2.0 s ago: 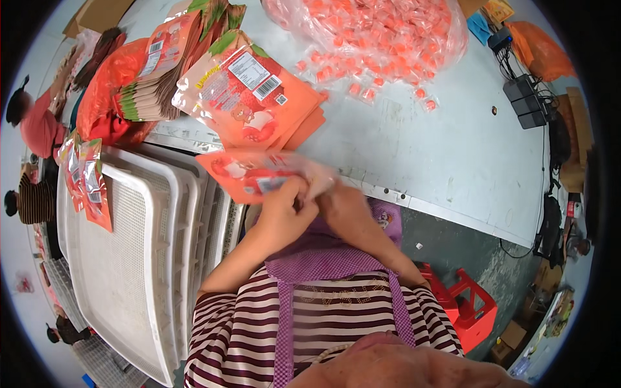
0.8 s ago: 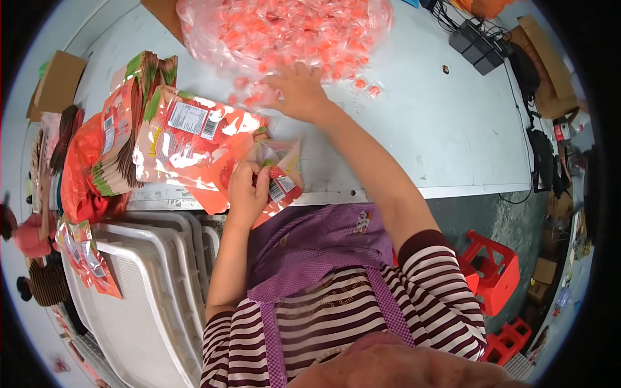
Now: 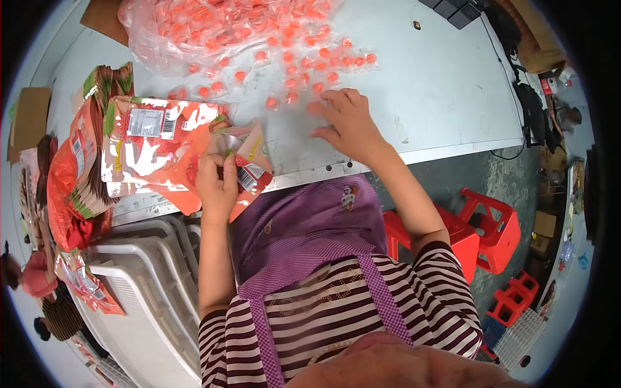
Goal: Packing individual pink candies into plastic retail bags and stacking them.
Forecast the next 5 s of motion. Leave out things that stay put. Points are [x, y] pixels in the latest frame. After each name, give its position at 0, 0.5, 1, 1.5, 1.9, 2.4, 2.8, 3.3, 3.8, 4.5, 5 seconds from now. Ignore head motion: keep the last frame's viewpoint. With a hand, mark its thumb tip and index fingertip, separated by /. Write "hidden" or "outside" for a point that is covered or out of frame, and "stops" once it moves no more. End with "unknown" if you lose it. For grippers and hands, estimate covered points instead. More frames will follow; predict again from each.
right hand: [321, 128]/[316, 108] [318, 128]/[318, 106] [300, 128]/[294, 98] [281, 132]/[272, 102] [272, 114]/[272, 86] [273, 121]/[269, 106] [311, 121]/[308, 105] [361, 83]/[365, 76] [337, 101]/[332, 87] [333, 73]/[339, 57] [337, 86]/[340, 67]

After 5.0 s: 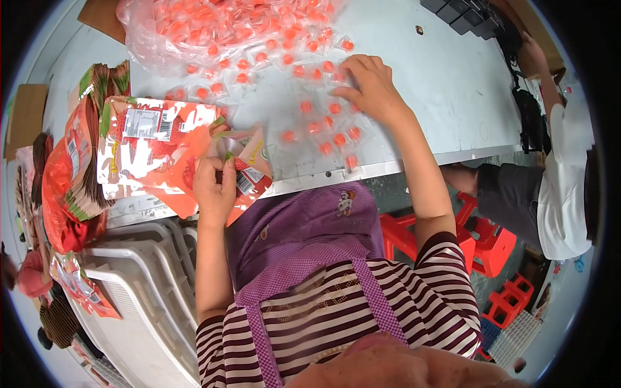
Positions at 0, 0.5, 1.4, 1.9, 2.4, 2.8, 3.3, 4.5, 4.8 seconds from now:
pink candy retail pouch: [228, 173] [227, 173] [229, 173] [227, 171] [232, 169] [262, 151] [271, 138] [271, 134] [278, 160]
handful of wrapped pink candies: [325, 131] [325, 131] [325, 131] [321, 127] [316, 122] [321, 120] [353, 86] [324, 122] hidden
handful of wrapped pink candies: hidden hidden [336, 94] [374, 104] stops
left hand: [228, 161]/[220, 168] [229, 161]/[221, 168] [229, 161]/[220, 167] [229, 159]/[221, 162] [239, 154]/[230, 150] [277, 141]/[272, 129] [301, 134]/[303, 126] [302, 134]/[304, 129] [297, 153]/[300, 150]
right hand: [338, 89]/[341, 70] [313, 92]/[315, 74] [332, 106]/[329, 75] [288, 135]/[292, 91] [296, 121]/[296, 100] [309, 116]/[314, 114] [361, 55]/[352, 75] [323, 133]/[325, 111] [302, 198]/[296, 170]

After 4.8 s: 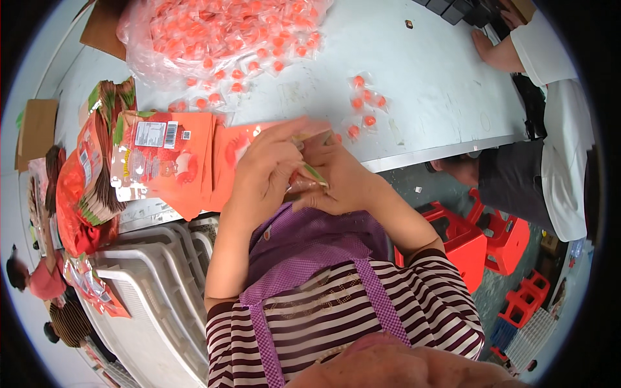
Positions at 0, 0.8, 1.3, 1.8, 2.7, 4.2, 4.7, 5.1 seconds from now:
pink candy retail pouch: [270, 160] [244, 156] [263, 163] [276, 167] [298, 137] [285, 139] [272, 152] [268, 149]
handful of wrapped pink candies: [365, 103] [363, 100] [348, 97] [346, 103] [378, 78] [321, 115] hidden hidden
single wrapped pink candy: hidden hidden hidden hidden hidden [396, 117] [390, 118] [355, 127]
left hand: [287, 153]/[289, 150] [218, 166]/[214, 169] [247, 171]/[237, 171] [260, 169]/[258, 171] [311, 135]/[315, 130] [308, 131]/[311, 128] [261, 159]/[262, 154] [258, 157]/[260, 154]
right hand: [295, 196]/[288, 170] [329, 146]/[327, 122] [336, 114]/[342, 74] [340, 119]/[332, 83] [398, 62]/[380, 56] [333, 121]/[316, 92] [389, 123]/[392, 112] [357, 111]/[355, 97]

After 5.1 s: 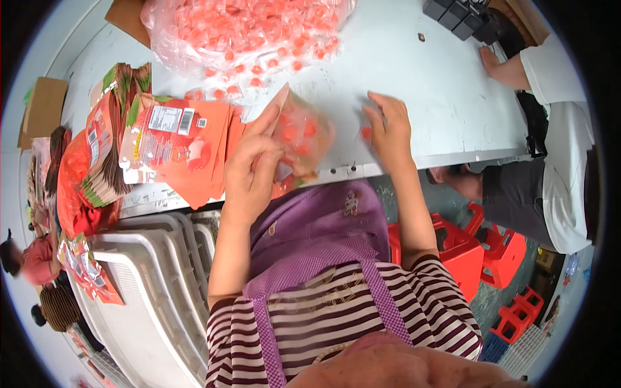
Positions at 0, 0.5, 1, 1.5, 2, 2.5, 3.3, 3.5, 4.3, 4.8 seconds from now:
pink candy retail pouch: [287, 144] [287, 146] [281, 181] [281, 203] [290, 224] [292, 185] [288, 197] [274, 207] [276, 227] [282, 232]
single wrapped pink candy: [367, 133] [381, 129] hidden hidden hidden hidden hidden hidden hidden hidden
left hand: [277, 150]/[278, 148] [283, 156]/[283, 152] [287, 190]/[286, 192] [252, 213]/[243, 205] [260, 225]/[258, 213] [246, 186]/[247, 182] [267, 215]/[260, 204] [259, 224]/[251, 216] [277, 240]/[269, 231] [284, 242]/[277, 235]
right hand: [370, 118]/[369, 104] [361, 143]/[364, 132] [297, 221]/[284, 207] [338, 240]/[332, 209] [329, 195]/[328, 194] [336, 150]/[336, 155] [322, 175]/[321, 174] [317, 179]/[314, 175] [298, 214]/[290, 216] [296, 229]/[291, 227]

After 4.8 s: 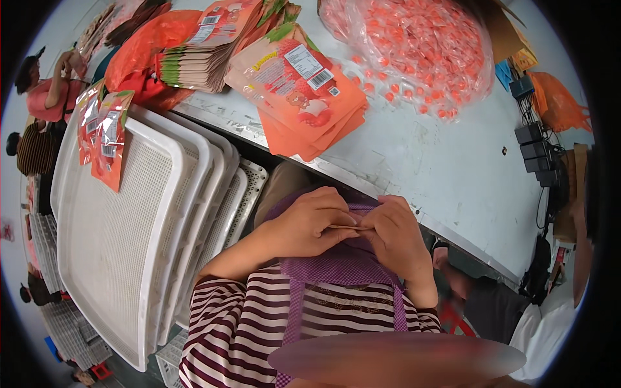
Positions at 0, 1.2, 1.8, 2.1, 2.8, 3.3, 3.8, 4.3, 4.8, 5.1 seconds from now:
pink candy retail pouch: [354, 226] [337, 244] [60, 147] [72, 150] [91, 142] [43, 174] [110, 155] [114, 128] [134, 143] [117, 126]
left hand: [350, 235]/[353, 225] [309, 253]/[320, 211] [24, 203]/[31, 189] [53, 139]/[48, 135] [112, 154]/[96, 145] [18, 194]/[21, 185] [73, 132]/[80, 128] [80, 110]/[81, 105] [148, 189]/[127, 133] [134, 162]/[113, 123]
right hand: [363, 231]/[366, 226] [390, 234]/[401, 230] [358, 210]/[360, 187] [353, 212]/[350, 200] [337, 218]/[334, 209] [331, 218]/[329, 210] [310, 209]/[302, 192] [282, 227]/[274, 213] [294, 222]/[287, 207] [313, 169]/[312, 144]

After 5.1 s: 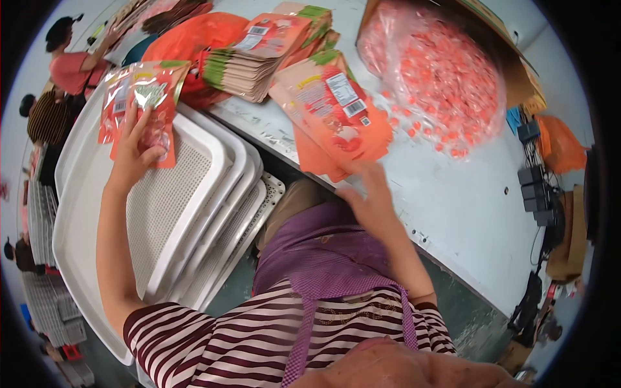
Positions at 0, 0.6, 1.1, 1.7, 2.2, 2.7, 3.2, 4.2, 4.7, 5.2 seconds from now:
pink candy retail pouch: [152, 112] [156, 128] stops
small stack of empty pink pouches: [332, 112] [332, 112] [323, 115] [326, 105] [338, 130] [332, 127] [319, 138] [328, 125] stops
left hand: [160, 153]/[148, 108] [297, 206]/[287, 154] [303, 108]/[290, 99] [303, 104]/[291, 81] [313, 160]/[345, 142] [314, 153]/[339, 132] [318, 167]/[331, 143] [338, 174]/[347, 148] [340, 166]/[345, 145] [340, 166]/[346, 149]
right hand: [341, 190]/[344, 167] [352, 135]/[366, 117] [348, 139]/[357, 129] [372, 125]/[373, 120] [422, 117]/[401, 111] [392, 123]/[398, 112] [374, 134]/[383, 120] [366, 125]/[376, 117] [379, 117]/[383, 116] [368, 125]/[371, 122]

